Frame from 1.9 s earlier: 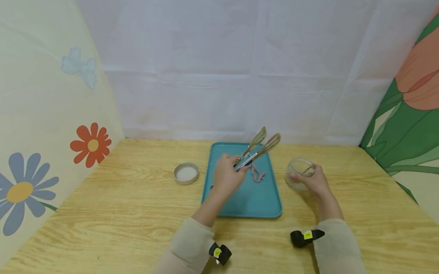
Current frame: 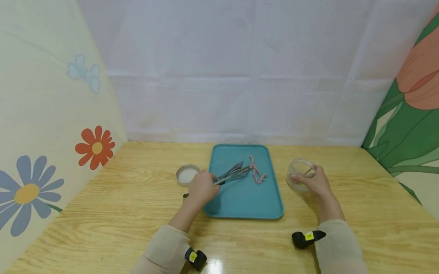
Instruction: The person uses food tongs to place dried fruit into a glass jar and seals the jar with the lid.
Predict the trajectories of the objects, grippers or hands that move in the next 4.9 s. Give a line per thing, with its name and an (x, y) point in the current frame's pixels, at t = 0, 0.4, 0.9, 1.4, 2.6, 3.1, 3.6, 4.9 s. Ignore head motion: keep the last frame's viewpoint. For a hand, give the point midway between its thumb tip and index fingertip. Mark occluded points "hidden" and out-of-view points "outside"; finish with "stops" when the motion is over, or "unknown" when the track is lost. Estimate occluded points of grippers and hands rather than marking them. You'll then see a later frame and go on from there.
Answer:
metal food tongs: (222, 178) (222, 178) (222, 177) (220, 170) (257, 153) (271, 158) (282, 166) (282, 173)
pink dried fruit strip: (242, 171) (242, 170) (241, 167) (239, 157) (279, 136) (295, 138) (305, 149) hidden
left hand: (210, 185) (209, 185) (210, 184) (211, 175) (247, 158) (262, 161) (272, 170) (271, 177)

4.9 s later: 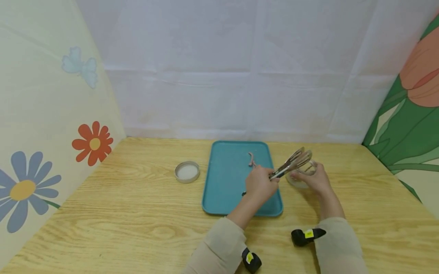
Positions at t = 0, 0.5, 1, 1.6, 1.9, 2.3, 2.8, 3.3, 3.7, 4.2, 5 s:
metal food tongs: (281, 170) (282, 168) (272, 159) (255, 155) (246, 155) (240, 160) (239, 165) (237, 167) (235, 168) (233, 168) (229, 164)
pink dried fruit strip: (251, 155) (251, 155) (251, 155) (251, 155) (251, 155) (251, 155) (251, 155) (251, 155) (249, 156) (247, 156) (244, 149)
left hand: (271, 175) (270, 173) (263, 165) (248, 157) (239, 158) (233, 163) (229, 170) (228, 173) (226, 174) (223, 174) (219, 172)

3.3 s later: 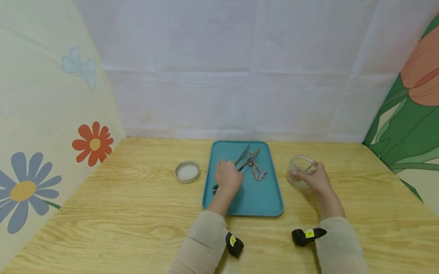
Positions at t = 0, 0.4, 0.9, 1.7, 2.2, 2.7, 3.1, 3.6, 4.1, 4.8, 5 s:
metal food tongs: (237, 167) (235, 168) (233, 168) (229, 164) (233, 156) (245, 148) (260, 149) (274, 158) (282, 166) (283, 171) (284, 171)
pink dried fruit strip: (251, 155) (249, 156) (248, 156) (244, 149) (248, 136) hidden hidden hidden (303, 146) (306, 154) (306, 154)
left hand: (228, 173) (226, 174) (223, 174) (219, 172) (225, 160) (238, 153) (252, 154) (264, 163) (272, 172) (274, 176) (274, 177)

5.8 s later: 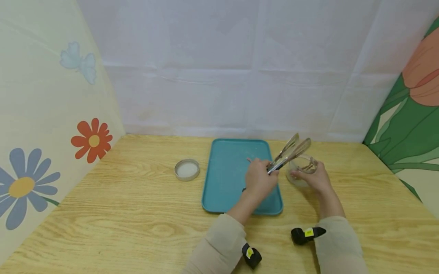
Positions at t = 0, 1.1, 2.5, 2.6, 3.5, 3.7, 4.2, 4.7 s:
metal food tongs: (279, 161) (245, 152) (233, 178) (233, 178) (229, 179) (229, 179) (228, 177) (229, 167)
pink dried fruit strip: (261, 174) (261, 174) (261, 174) (261, 174) (261, 173) (261, 172) (261, 168) (263, 151)
left hand: (268, 168) (235, 159) (221, 181) (221, 182) (219, 183) (218, 184) (218, 182) (220, 173)
right hand: (288, 168) (297, 165) stops

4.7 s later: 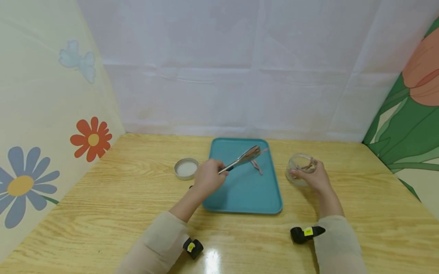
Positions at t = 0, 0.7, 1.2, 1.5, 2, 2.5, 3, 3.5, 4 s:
metal food tongs: (229, 167) (247, 158) (262, 158) (269, 162) (273, 168) (274, 170) (273, 169) (271, 162) (253, 155)
pink dried fruit strip: (263, 151) (282, 140) (298, 139) (303, 143) (309, 152) (307, 157) hidden hidden hidden
left hand: (220, 172) (239, 163) (254, 164) (260, 167) (264, 172) (264, 174) (263, 173) (262, 168) (246, 161)

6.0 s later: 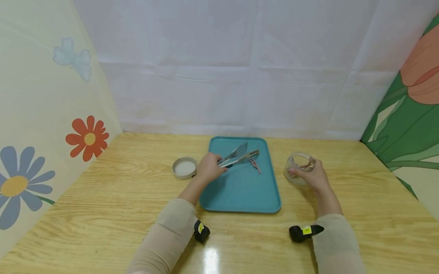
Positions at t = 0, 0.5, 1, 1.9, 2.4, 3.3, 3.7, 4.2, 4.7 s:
pink dried fruit strip: (252, 162) (252, 162) (252, 162) (252, 162) (252, 162) (254, 165) (254, 165) (252, 163) (253, 145)

